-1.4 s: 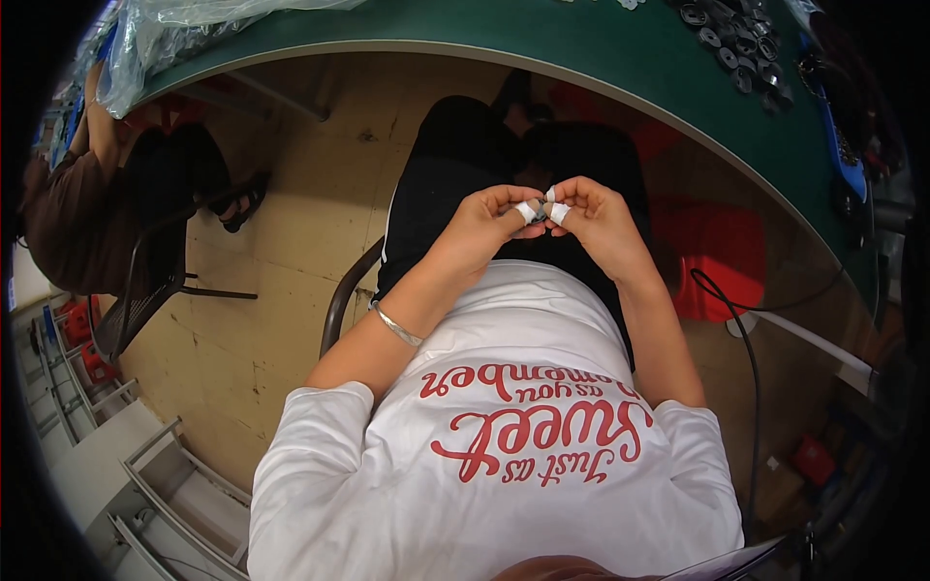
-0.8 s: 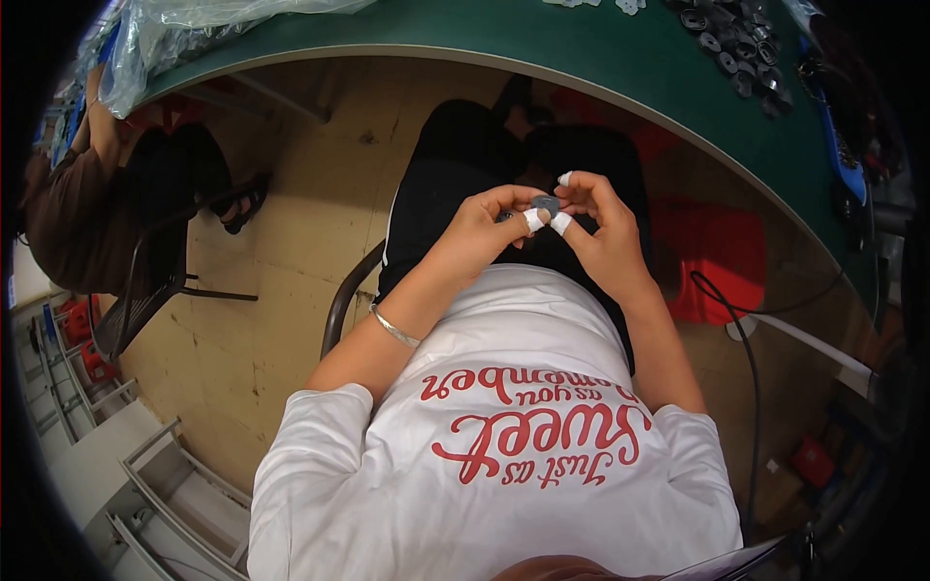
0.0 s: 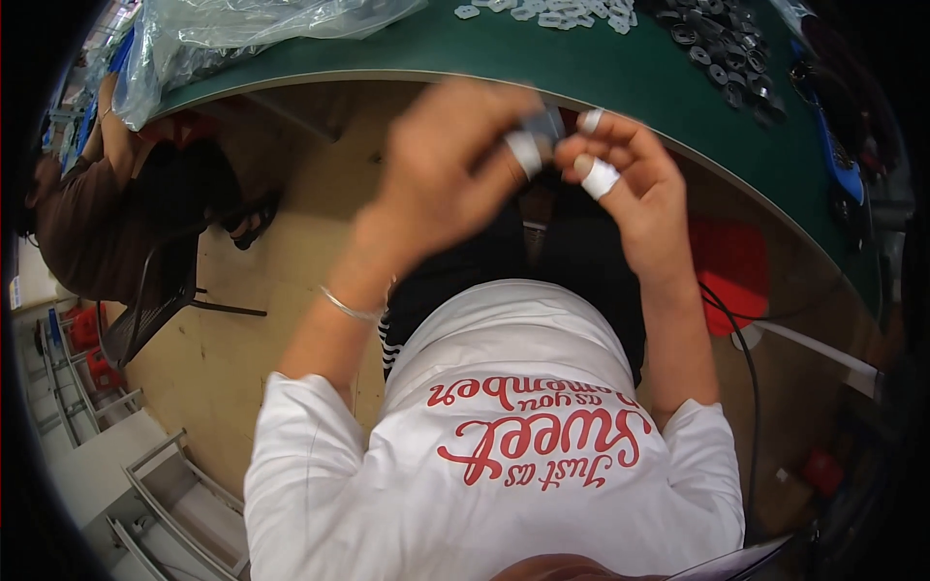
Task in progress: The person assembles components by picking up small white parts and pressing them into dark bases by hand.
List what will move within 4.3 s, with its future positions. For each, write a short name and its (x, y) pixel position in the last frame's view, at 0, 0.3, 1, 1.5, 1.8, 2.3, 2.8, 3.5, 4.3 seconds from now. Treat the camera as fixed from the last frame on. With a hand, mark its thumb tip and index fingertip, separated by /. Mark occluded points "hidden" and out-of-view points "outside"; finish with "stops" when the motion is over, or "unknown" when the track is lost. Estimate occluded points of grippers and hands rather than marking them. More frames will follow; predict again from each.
small white plastic part: hidden hidden (579, 73) (553, 215) (553, 214) (541, 226) hidden hidden hidden
left hand: (529, 140)/(534, 106) outside (526, 205)/(541, 198) (538, 223)/(546, 194) (539, 225)/(544, 198) (530, 230)/(534, 213) (528, 233)/(530, 216) (537, 231)/(537, 205) (537, 242)/(555, 212)
right hand: (583, 164)/(585, 127) (625, 48)/(620, 32) (599, 82)/(590, 64) (568, 221)/(567, 208) (562, 218)/(565, 205) (553, 229)/(550, 217) (548, 234)/(541, 222) (557, 217)/(552, 210) (560, 228)/(561, 202)

